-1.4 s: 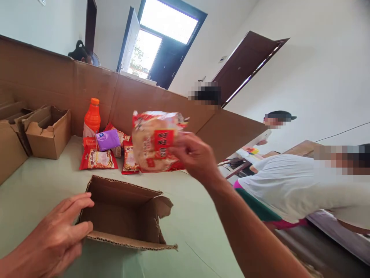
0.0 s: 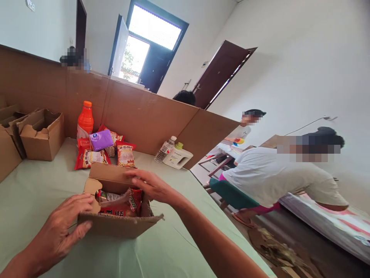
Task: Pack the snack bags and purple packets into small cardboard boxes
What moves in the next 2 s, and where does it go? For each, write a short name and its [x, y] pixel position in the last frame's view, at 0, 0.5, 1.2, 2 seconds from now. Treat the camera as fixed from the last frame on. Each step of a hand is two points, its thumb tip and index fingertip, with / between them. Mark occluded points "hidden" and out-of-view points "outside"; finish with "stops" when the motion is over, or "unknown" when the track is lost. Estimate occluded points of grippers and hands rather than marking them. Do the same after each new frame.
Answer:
small cardboard box: [116, 205] [124, 203] stops
left hand: [87, 219]/[96, 208] [90, 211]/[97, 201] [93, 200]/[96, 178] [95, 201]/[101, 184]
right hand: [133, 180]/[124, 176] [162, 187]/[157, 178] [155, 184]/[152, 167] [147, 229]/[141, 201]

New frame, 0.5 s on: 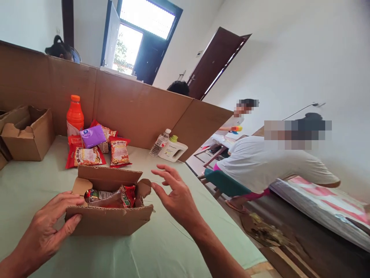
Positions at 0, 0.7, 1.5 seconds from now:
left hand: [77, 214]/[84, 203] [81, 202]/[83, 178] [83, 202]/[90, 185]
right hand: [153, 184]/[148, 174] [145, 181]/[143, 164] [139, 228]/[133, 199]

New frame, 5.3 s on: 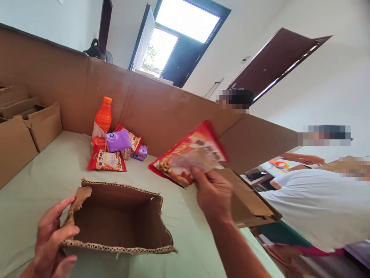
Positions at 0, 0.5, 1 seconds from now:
small cardboard box with torn flaps: [119, 220] [115, 234] [115, 231]
red snack bag: [190, 157] [112, 220] [108, 228]
left hand: [68, 252]/[78, 232] [75, 241]/[82, 234] [72, 240]/[81, 227]
right hand: [183, 166]/[182, 176] [140, 223]/[143, 233] [167, 211]/[161, 210]

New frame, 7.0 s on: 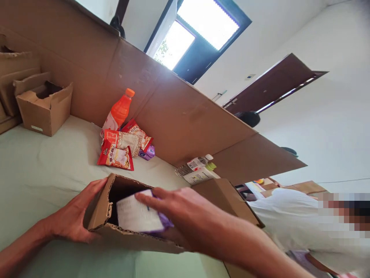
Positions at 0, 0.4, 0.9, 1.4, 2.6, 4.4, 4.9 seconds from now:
long cardboard box: [124, 216] [133, 211] [140, 220] [150, 220] [154, 227] [215, 193] [217, 196]
purple tissue packet: [142, 213] [119, 213] [134, 212] [134, 212] [134, 212] hidden hidden
left hand: [104, 237]/[110, 180] [103, 235]/[109, 180] [105, 235]/[112, 192] [100, 222]/[113, 202] [96, 215]/[108, 198] unknown
right hand: [162, 217]/[139, 200] [124, 223]/[119, 215] [134, 202]/[125, 181] [189, 214]/[178, 209] [184, 253]/[163, 207] [214, 194]/[225, 190] [192, 200]/[193, 187]

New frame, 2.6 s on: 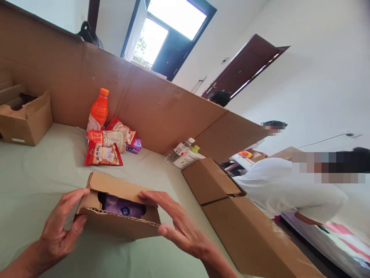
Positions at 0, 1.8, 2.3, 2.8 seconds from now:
long cardboard box: [119, 208] [199, 174] [192, 179] [192, 179]
right hand: [155, 228]/[139, 194] [197, 176]/[207, 171] [176, 185]/[175, 173] unknown

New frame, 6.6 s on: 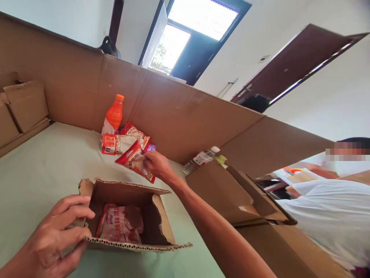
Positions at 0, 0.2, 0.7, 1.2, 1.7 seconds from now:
red snack bag: [136, 162] [199, 133] [121, 212] [107, 212] [123, 217]
left hand: [77, 232]/[87, 242] [78, 235]/[85, 243] [80, 235]/[86, 245] [81, 231]/[87, 240] [90, 231]/[74, 202]
right hand: [148, 160]/[143, 161] [196, 152]/[194, 148] [152, 218]/[148, 225] [124, 219]/[115, 216] [151, 236]/[141, 190]

